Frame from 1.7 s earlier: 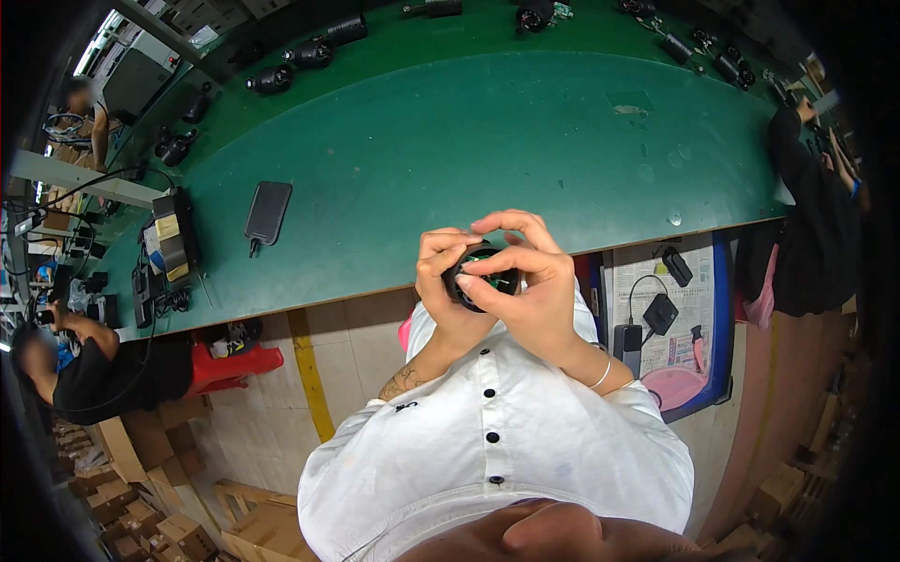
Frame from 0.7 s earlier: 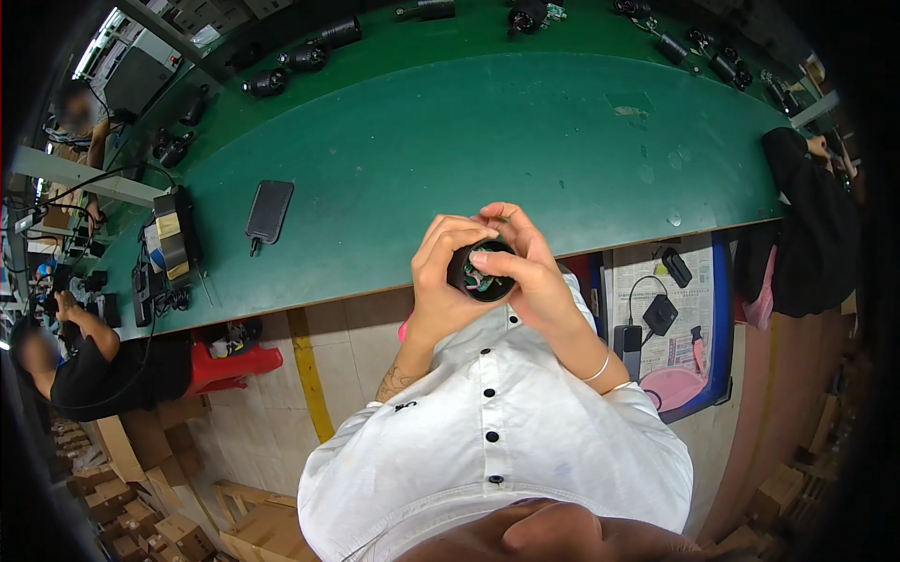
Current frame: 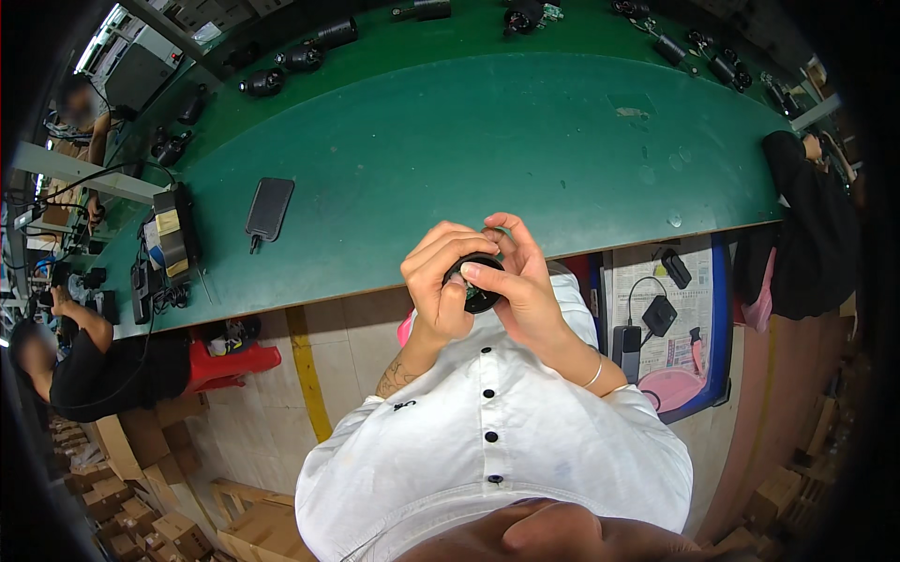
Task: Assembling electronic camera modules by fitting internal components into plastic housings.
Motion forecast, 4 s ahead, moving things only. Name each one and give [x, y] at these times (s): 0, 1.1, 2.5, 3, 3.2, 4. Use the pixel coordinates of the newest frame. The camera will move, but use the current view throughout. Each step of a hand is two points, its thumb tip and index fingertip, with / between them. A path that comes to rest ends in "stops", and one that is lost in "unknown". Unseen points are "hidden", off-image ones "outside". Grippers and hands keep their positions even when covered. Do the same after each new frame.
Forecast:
black cylindrical camera housing with wired circuit boards: [475, 281] [542, 197] [332, 24] stops
black cylindrical camera housing with wired circuit boards: [523, 15] [523, 15] [509, 103] [524, 270] [526, 281] [528, 305]
left hand: [474, 288]/[496, 250] [511, 293]/[492, 228] [507, 226]/[457, 164] [546, 305]/[535, 226] [544, 315]/[539, 233] [549, 346]/[514, 266]
right hand: [469, 275]/[486, 220] [501, 228]/[524, 192] [524, 136]/[515, 70] [581, 189]/[574, 162] [579, 210]/[564, 195] [490, 252]/[509, 267]

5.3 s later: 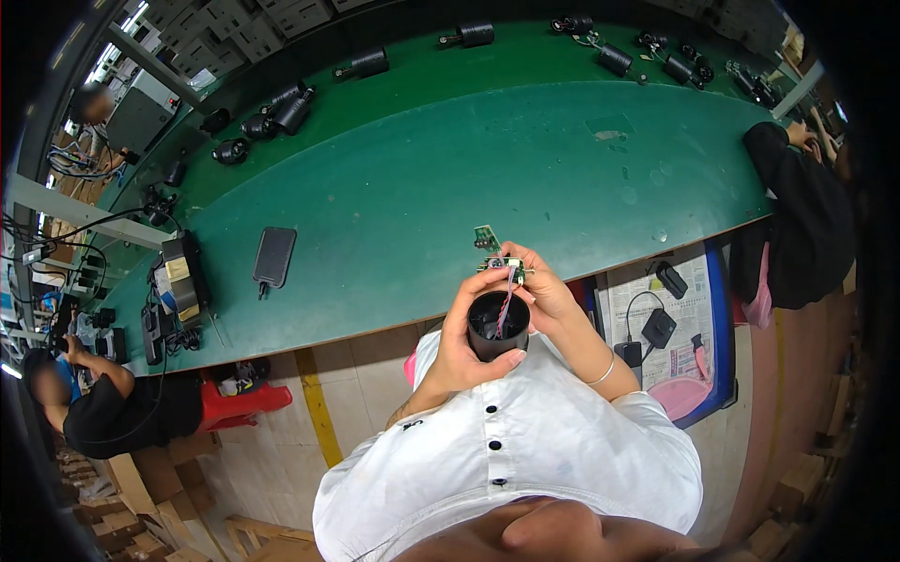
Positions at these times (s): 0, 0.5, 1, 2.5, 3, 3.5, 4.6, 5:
black cylindrical camera housing with wired circuit boards: [498, 325] [501, 336] [506, 319] [511, 299] [506, 304] [510, 305] [510, 296] [509, 295]
left hand: [521, 353]/[502, 265] [515, 364]/[514, 265] [514, 358]/[493, 266] [535, 318]/[520, 272] [528, 296]/[510, 267] [520, 301]/[514, 274] [529, 294]/[501, 245] [532, 302]/[492, 236]
right hand: [509, 267]/[496, 251] [515, 281]/[506, 265] [549, 254]/[553, 242] [536, 284]/[549, 283] [521, 311]/[515, 315] [526, 312]/[513, 314] [516, 303]/[508, 270] [513, 311]/[498, 271]

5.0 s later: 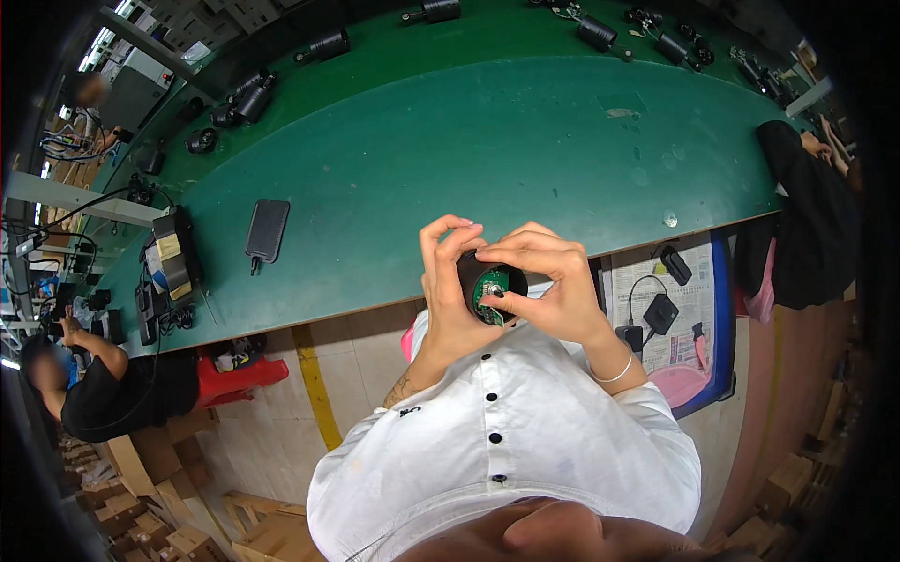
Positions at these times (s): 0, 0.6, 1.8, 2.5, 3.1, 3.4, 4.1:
black cylindrical camera housing with wired circuit boards: [492, 287] [494, 282] [496, 268] [489, 279] stops
left hand: [519, 293]/[475, 224] [519, 293]/[471, 223] [523, 272]/[486, 220] [524, 272]/[483, 244] [513, 267]/[474, 249] [512, 266]/[474, 245] [507, 259]/[477, 245]
right hand: [497, 304]/[480, 261] [504, 296]/[482, 254] [498, 287]/[507, 276] [484, 283]/[489, 273] [479, 295]/[477, 281] [479, 287]/[480, 274] [481, 284]/[488, 248]

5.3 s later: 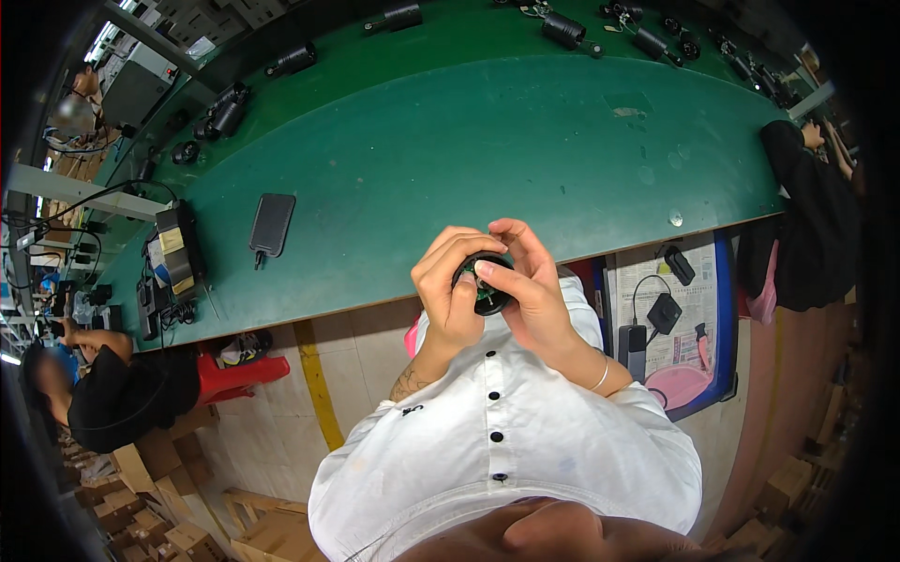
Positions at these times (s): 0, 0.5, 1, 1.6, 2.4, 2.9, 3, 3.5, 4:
black cylindrical camera housing with wired circuit boards: [482, 282] [511, 237] [524, 228] [512, 230] [495, 248] [491, 256] [488, 257] [515, 154] [480, 15]
left hand: [482, 289]/[502, 245] [491, 303]/[481, 250] [497, 299]/[492, 234] [428, 269]/[487, 233] [483, 305]/[474, 237] [477, 284]/[473, 225] [477, 283]/[474, 227] [446, 252]/[420, 207] [458, 256]/[441, 219]
right hand: [485, 272]/[487, 227] [504, 241]/[529, 202] [506, 241]/[547, 219] [489, 247]/[501, 233] [501, 235]/[498, 211] [497, 244]/[484, 217] [494, 249]/[481, 220] [533, 157]/[506, 151] [531, 66]/[541, 41]

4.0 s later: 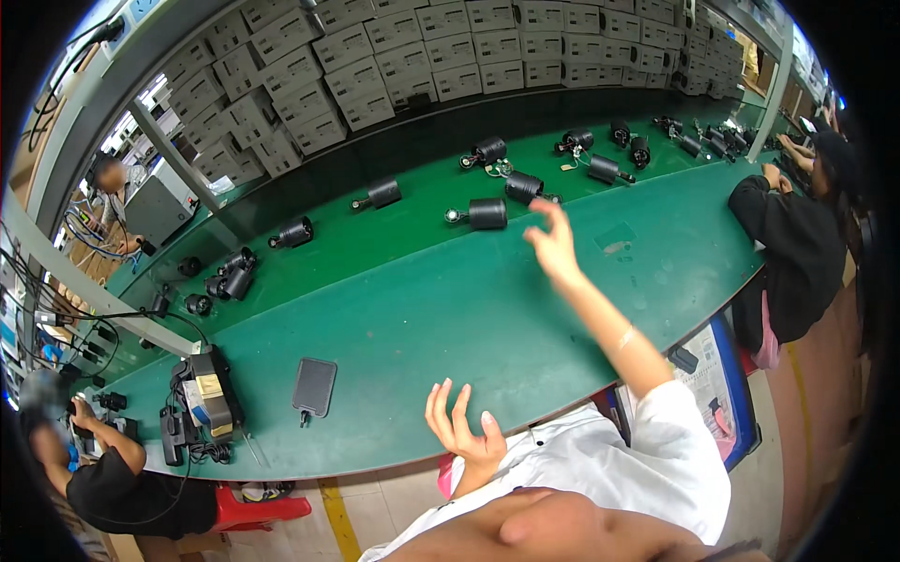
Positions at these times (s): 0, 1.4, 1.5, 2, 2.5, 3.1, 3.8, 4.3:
black cylindrical camera housing with wired circuit boards: [523, 187] [552, 450] [554, 453] [556, 466] [558, 473] [542, 468] [549, 440] [549, 465]
left hand: [488, 413]/[471, 385] [566, 481]/[567, 412] [570, 484]/[569, 414] [570, 492]/[581, 436] [564, 501]/[583, 446] [546, 502]/[563, 444] [540, 457]/[565, 425] [551, 486]/[579, 438]
right hand: [526, 230]/[532, 202] [571, 380]/[554, 359] [570, 391]/[547, 371] [572, 406]/[547, 391] [575, 406]/[564, 398] [578, 405]/[576, 403] [581, 378]/[590, 388] [596, 367]/[589, 376]

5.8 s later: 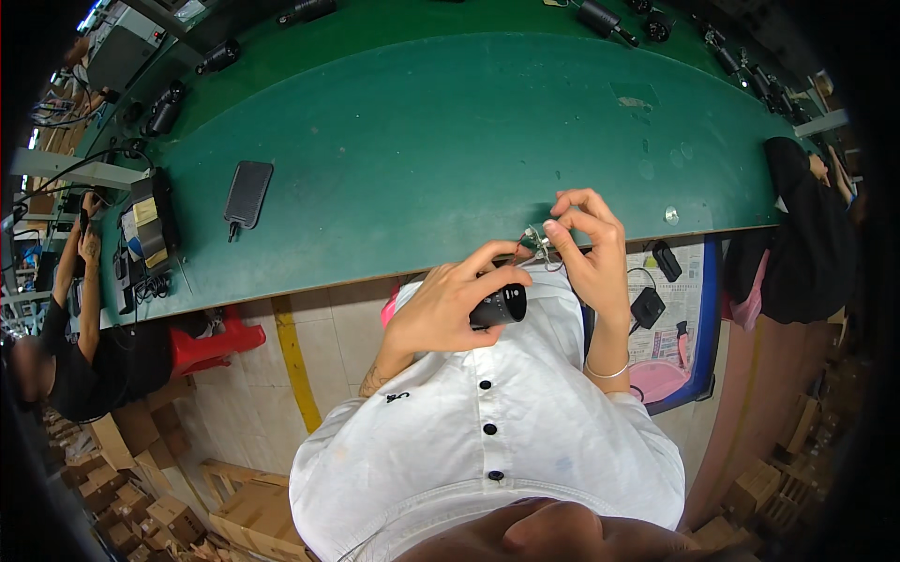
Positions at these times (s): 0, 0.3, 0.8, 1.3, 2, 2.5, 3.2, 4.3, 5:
black cylindrical camera housing with wired circuit boards: [498, 302] [497, 311] [491, 327] [511, 302] [502, 283] [500, 293] [497, 284] [483, 272] [486, 277]
left hand: [495, 327]/[520, 269] [503, 332]/[532, 273] [463, 369]/[537, 306] [519, 344]/[538, 265] [529, 293]/[512, 249] [522, 283]/[505, 253] [516, 276]/[503, 248] [514, 271]/[464, 214] [516, 270]/[485, 240]
right hand: [546, 228]/[553, 237] [547, 237]/[546, 242] [565, 306]/[568, 285] [566, 269]/[579, 254] [526, 290]/[527, 288] [514, 300]/[499, 303] [508, 293]/[497, 285] [497, 300]/[509, 261] [488, 286]/[497, 274]

